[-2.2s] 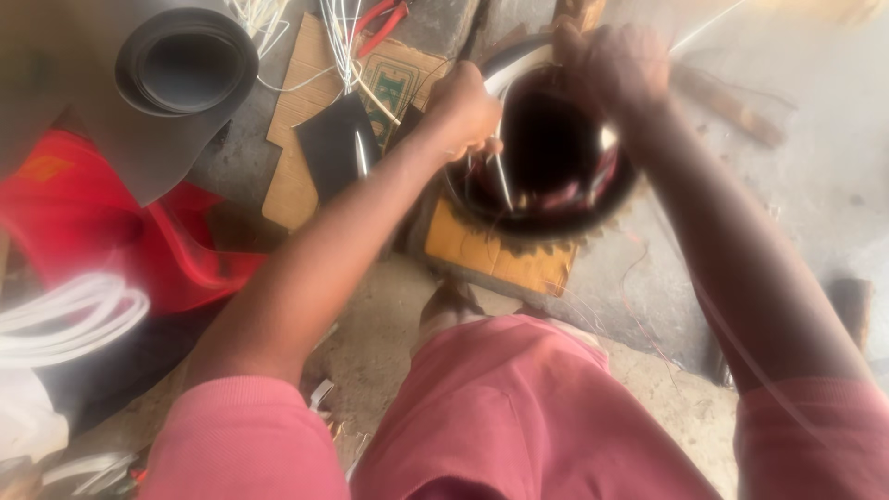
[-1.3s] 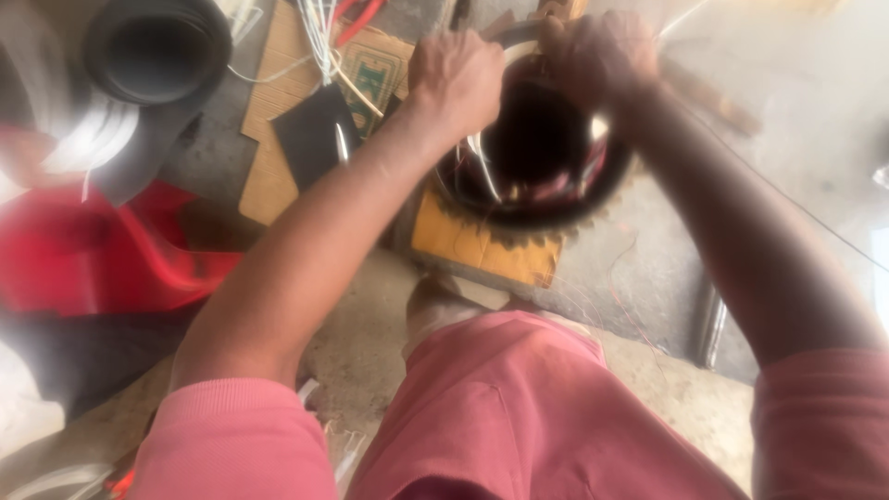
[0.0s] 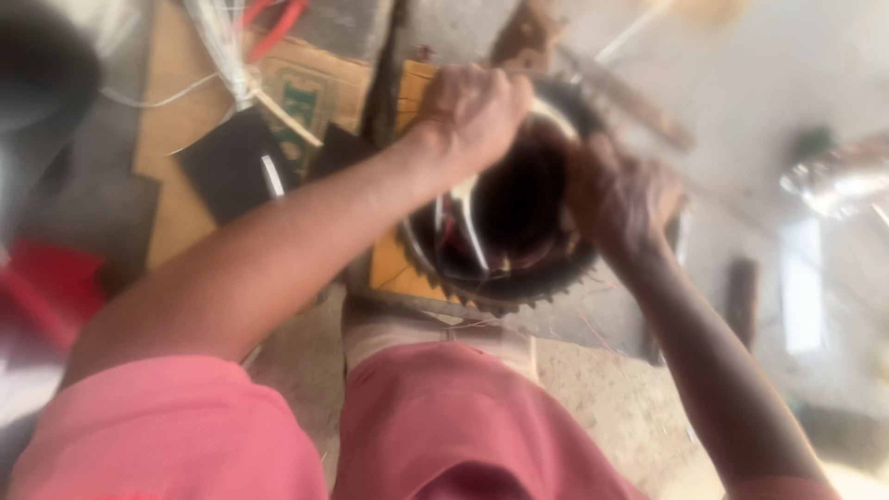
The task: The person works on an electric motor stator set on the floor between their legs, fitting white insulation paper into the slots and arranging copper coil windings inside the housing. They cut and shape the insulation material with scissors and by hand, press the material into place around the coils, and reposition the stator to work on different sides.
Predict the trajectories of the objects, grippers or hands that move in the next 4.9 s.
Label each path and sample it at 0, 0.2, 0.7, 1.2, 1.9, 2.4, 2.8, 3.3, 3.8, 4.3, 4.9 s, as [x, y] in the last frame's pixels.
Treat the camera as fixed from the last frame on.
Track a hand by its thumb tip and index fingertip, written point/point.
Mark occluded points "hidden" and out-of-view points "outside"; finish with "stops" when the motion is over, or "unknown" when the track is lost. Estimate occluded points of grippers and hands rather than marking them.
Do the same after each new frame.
black insulation paper strip: [338, 150] [338, 150] [338, 150] [338, 150] [301, 203] [266, 149] [377, 127] [565, 91] [508, 99] [496, 87] [586, 111]
left hand: [498, 99]/[487, 108] [487, 98]/[476, 115] [467, 83]/[458, 99] [478, 125]/[461, 132] [226, 229]/[223, 239] [216, 199]/[206, 188] [470, 3]/outside [450, 146]/[451, 139] [421, 145]/[423, 151] [426, 119]/[428, 115] [466, 103]/[469, 89]
right hand: [566, 138]/[561, 141] [559, 138]/[555, 148] [539, 117]/[553, 83] [557, 111]/[561, 88] [750, 277]/[766, 259] [537, 391]/[548, 390] [685, 146]/[698, 147] [588, 103]/[600, 106] [498, 111]/[471, 93] [499, 105]/[476, 79] [584, 120]/[581, 109]

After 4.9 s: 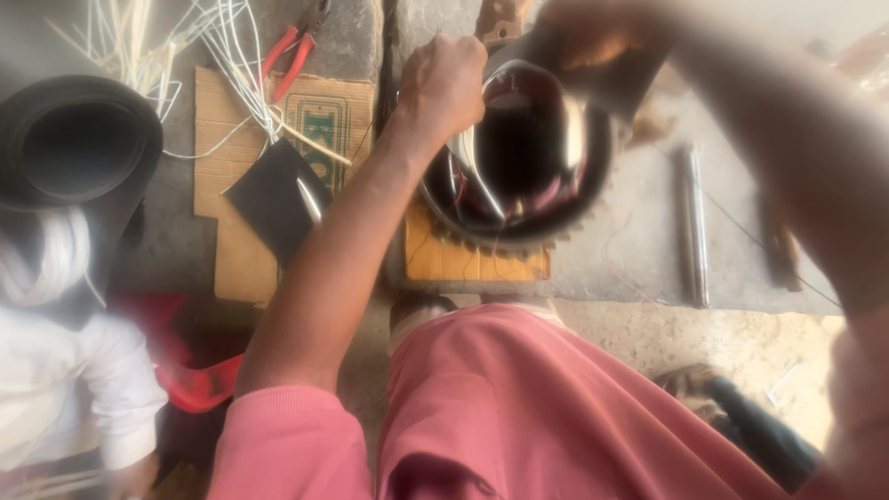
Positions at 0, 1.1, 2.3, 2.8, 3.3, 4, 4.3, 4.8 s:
black insulation paper strip: [569, 67] [577, 79] [585, 95] [598, 90] [589, 91] [493, 92] [501, 85] [508, 72]
left hand: [463, 87]/[462, 75] [514, 58]/[531, 33] [494, 81]/[509, 60] [526, 72]/[530, 65] [515, 83]/[517, 72] [435, 90]/[431, 89] [447, 61]/[445, 73] [439, 69]/[442, 94]
right hand: [568, 74]/[565, 66] [587, 119]/[594, 115] [594, 146]/[627, 94] [590, 118]/[614, 87] [599, 92]/[594, 72] [504, 84]/[494, 72] [503, 69]/[488, 63] [495, 70]/[487, 55]

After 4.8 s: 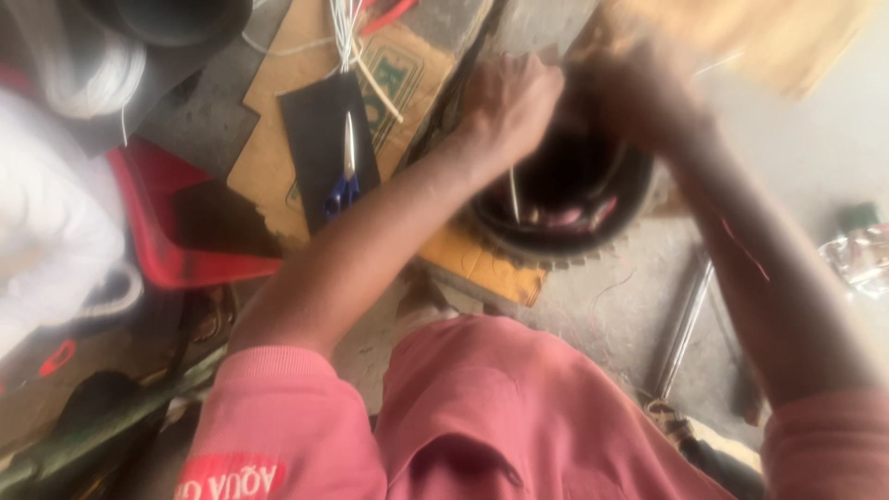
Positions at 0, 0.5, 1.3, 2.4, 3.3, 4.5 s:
black insulation paper strip: [583, 108] [599, 108] [583, 107] [567, 93] [661, 166] [566, 99]
left hand: [524, 75]/[516, 99] [555, 82]/[559, 82] [551, 125]/[533, 98] [522, 69]/[512, 92] [668, 89]/[661, 103] [530, 75]/[521, 88]
right hand: [574, 97]/[572, 82] [604, 102]/[585, 77] [614, 95]/[606, 94] [561, 101]/[553, 71] [676, 186]/[687, 152] [570, 95]/[566, 88]

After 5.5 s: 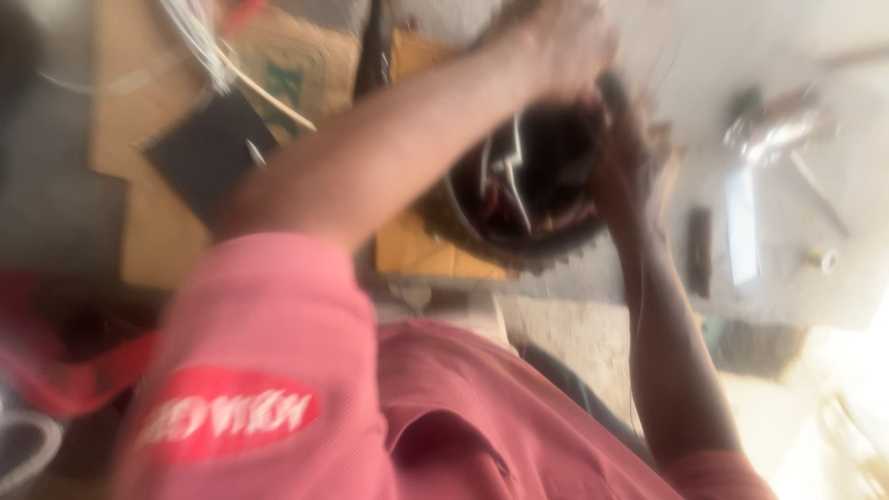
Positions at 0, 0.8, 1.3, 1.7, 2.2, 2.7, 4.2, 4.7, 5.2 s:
black insulation paper strip: [576, 122] [537, 76] hidden hidden hidden hidden hidden hidden hidden
left hand: [591, 96]/[561, 65] [474, 84]/[466, 93] [435, 126]/[425, 122] [414, 93]/[426, 65] [513, 58]/[526, 61] [558, 64]/[582, 59] [543, 59]/[552, 65] [566, 63]/[546, 75] [550, 62]/[536, 58]
right hand: [610, 118]/[606, 77] [517, 65]/[499, 48] [452, 80]/[437, 65] [520, 75]/[501, 55] [565, 171]/[577, 185] [587, 184]/[600, 164] [590, 174]/[585, 188] [591, 148]/[620, 140] [597, 85]/[597, 42]

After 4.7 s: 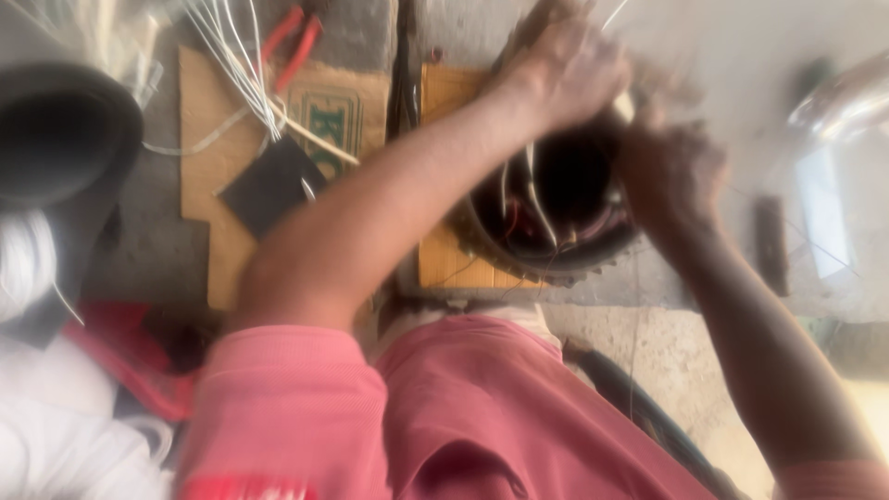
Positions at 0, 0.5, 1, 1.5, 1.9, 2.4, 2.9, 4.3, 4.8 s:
finned motor stator with copper windings: [556, 183] [556, 183] [556, 183] [556, 183] [556, 183] [556, 183] [556, 183] [558, 162] [558, 147]
left hand: [591, 64]/[572, 78] [571, 67]/[558, 65] [479, 111]/[463, 146] [470, 79]/[449, 76] [552, 65]/[538, 73] [594, 44]/[609, 56] [582, 51]/[588, 22] [458, 123]/[413, 64] [423, 201]/[392, 161]
right hand: [625, 144]/[656, 132] [615, 86]/[609, 47] [518, 100]/[516, 100] [515, 101]/[499, 77] [599, 135]/[612, 138] [633, 127]/[664, 120] [629, 125]/[631, 72] [640, 81]/[653, 65] [734, 62]/[737, 53]

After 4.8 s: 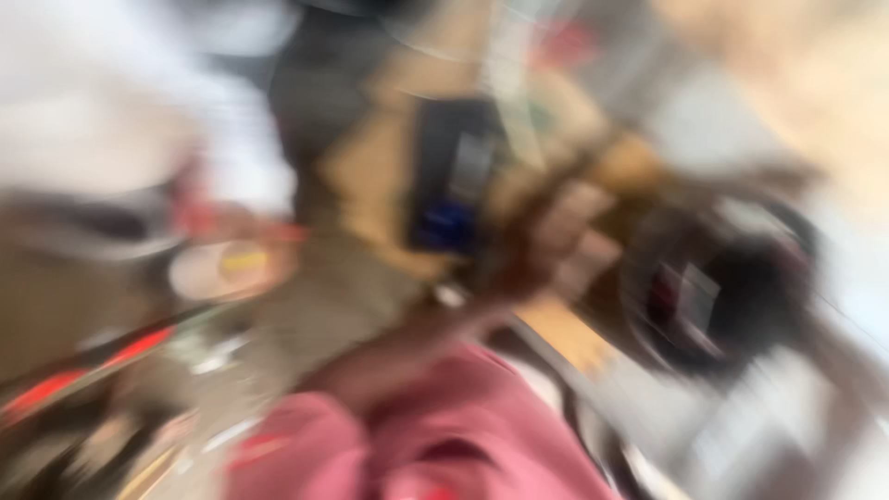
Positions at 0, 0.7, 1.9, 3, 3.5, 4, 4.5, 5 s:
finned motor stator with copper windings: [715, 281] [718, 266] [683, 273] [708, 285] [666, 279] [695, 281] stops
crumpled white sheet: hidden hidden hidden outside [881, 433] [820, 431] [753, 428] outside
left hand: [594, 236]/[590, 189] [633, 223]/[594, 196] [695, 327]/[682, 243] [507, 289]/[504, 287] [661, 267]/[623, 203] [675, 232]/[686, 188] [754, 162]/[759, 183] [640, 350]/[644, 321]
right hand: [872, 328]/[873, 323] [828, 240]/[803, 233] [654, 327]/[632, 316] [886, 449]/[861, 419] unknown

